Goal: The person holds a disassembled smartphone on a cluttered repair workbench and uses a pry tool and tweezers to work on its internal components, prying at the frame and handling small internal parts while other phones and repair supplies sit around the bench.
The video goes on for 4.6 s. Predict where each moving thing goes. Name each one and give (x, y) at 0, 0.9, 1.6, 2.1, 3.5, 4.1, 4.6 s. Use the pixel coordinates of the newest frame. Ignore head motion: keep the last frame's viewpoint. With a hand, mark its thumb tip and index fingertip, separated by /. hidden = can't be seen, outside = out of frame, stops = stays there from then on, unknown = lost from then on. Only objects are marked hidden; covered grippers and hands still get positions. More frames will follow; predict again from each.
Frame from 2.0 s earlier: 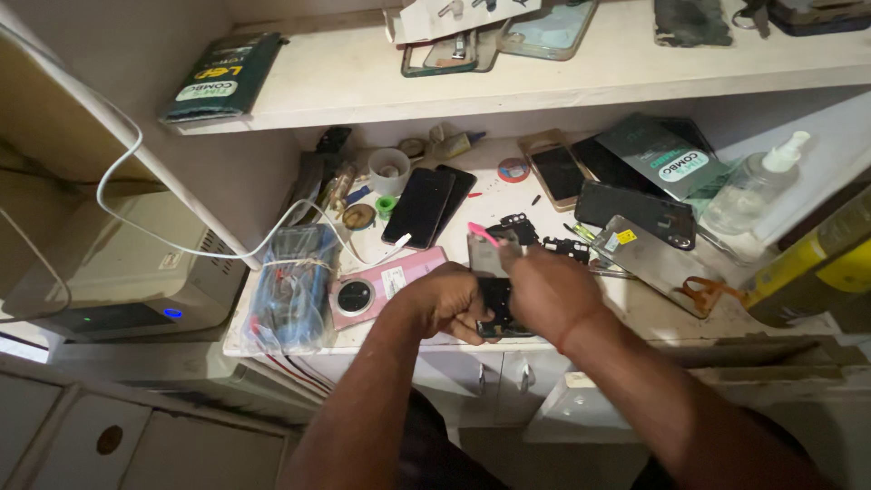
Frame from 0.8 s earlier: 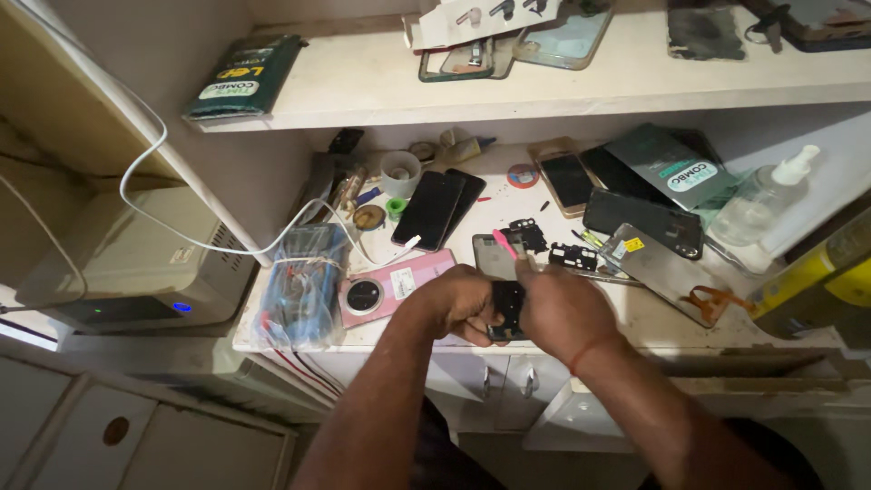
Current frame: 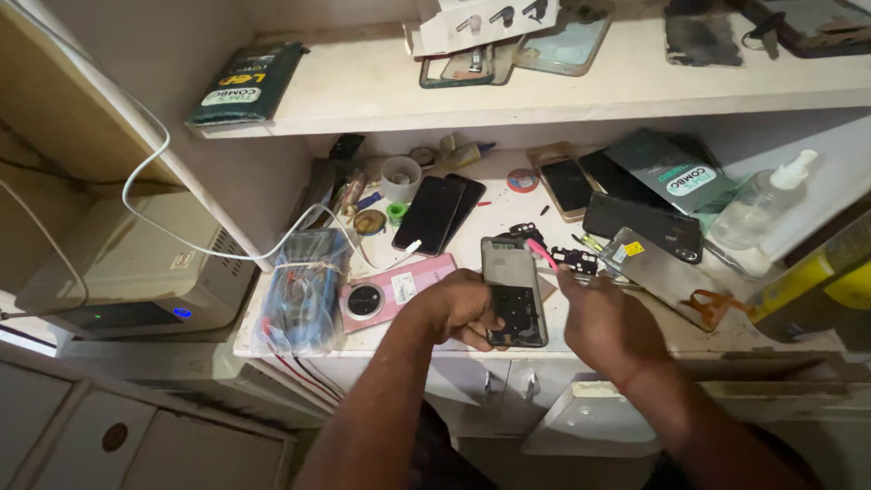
disassembled smartphone frame: (513, 291) (474, 235) (504, 232) (490, 230) (469, 264) (477, 267) (477, 267)
pink toothbrush: (548, 260) (577, 285) (581, 288) (583, 290) (630, 320) (587, 295) (689, 332)
thin metal pry tool: (615, 284) (615, 284) (615, 284) (615, 284) (615, 284) (615, 284) (581, 276)
left hand: (499, 323)/(505, 314) (474, 258)/(474, 250) (474, 256)/(475, 251) (466, 257)/(470, 236) (478, 289)/(480, 279) (488, 290)/(488, 281) (488, 288)/(490, 279)
right hand: (577, 300)/(561, 270) (600, 315)/(586, 290) (599, 315)/(585, 291) (598, 314)/(584, 289) (655, 362)/(643, 326) (601, 287)/(590, 272) (593, 279)/(584, 271)

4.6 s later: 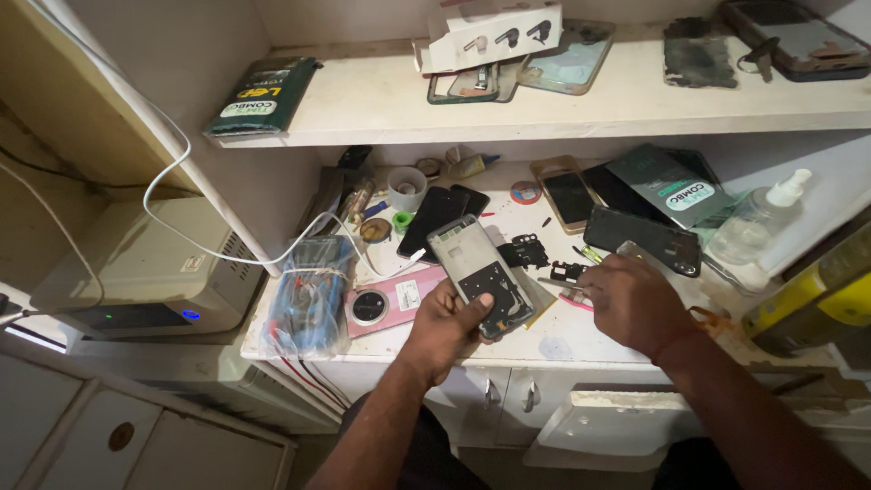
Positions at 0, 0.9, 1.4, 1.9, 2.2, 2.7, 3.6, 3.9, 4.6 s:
disassembled smartphone frame: (479, 276) (479, 275) (482, 275) (509, 280) (508, 280) (504, 273) stops
thin metal pry tool: (578, 287) (657, 220) (644, 271) (639, 280) (625, 292) (625, 298) (621, 346) stops
left hand: (490, 297)/(492, 289) (489, 297)/(490, 289) (492, 300)/(490, 295) (506, 306)/(506, 292) (513, 306)/(512, 291) (519, 311)/(511, 285) (517, 304)/(506, 275) (522, 306)/(513, 274) (522, 310)/(511, 282)
right hand: (594, 290)/(585, 283) (639, 246)/(633, 228) (623, 274)/(606, 278) (618, 286)/(598, 288) (617, 296)/(605, 290) (611, 300)/(605, 294) (573, 335)/(578, 320) stops

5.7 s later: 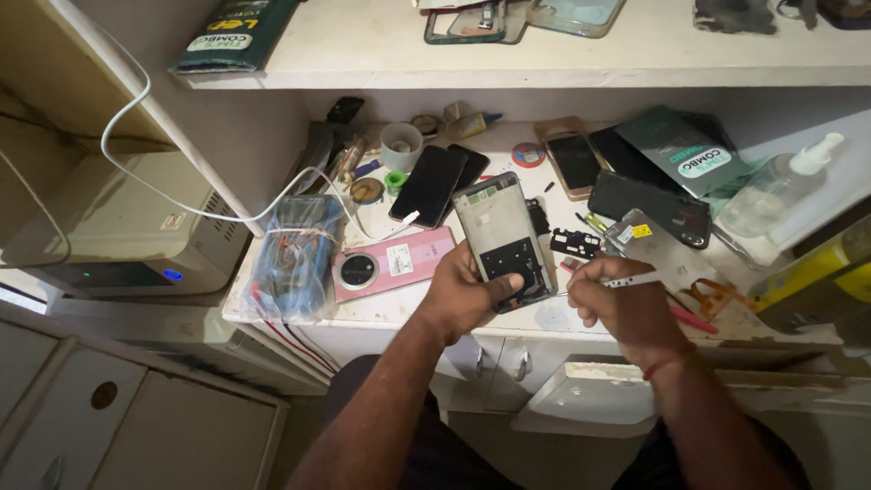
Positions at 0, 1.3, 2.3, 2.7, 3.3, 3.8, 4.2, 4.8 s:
disassembled smartphone frame: (504, 242) (505, 243) (504, 242) (504, 242) (509, 242) (510, 242) (506, 250) (503, 263)
thin metal pry tool: (619, 283) (619, 280) (609, 286) (611, 287) (612, 304) (617, 310) (631, 307) (615, 353)
left hand: (521, 280)/(517, 253) (521, 281)/(517, 251) (522, 279)/(517, 247) (521, 279)/(516, 249) (523, 277)/(518, 244) (525, 276)/(519, 245) (524, 282)/(516, 253) (516, 297)/(509, 271)
right hand: (576, 289)/(572, 295) (578, 296)/(569, 294) (560, 307)/(554, 302) (562, 304)/(556, 301) (560, 305)/(562, 304) (575, 300)/(579, 299) (581, 292)/(590, 282) (571, 334)/(572, 319)

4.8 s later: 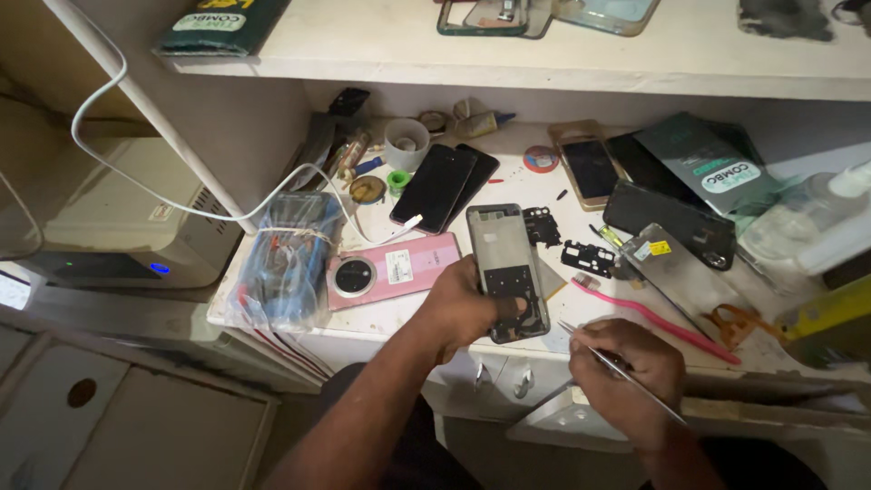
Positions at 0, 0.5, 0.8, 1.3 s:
thin metal pry tool: (623, 374) (611, 376) stops
right hand: (576, 351)/(578, 336) (566, 348)/(567, 339) (564, 347)/(567, 337) (559, 344)/(568, 336)

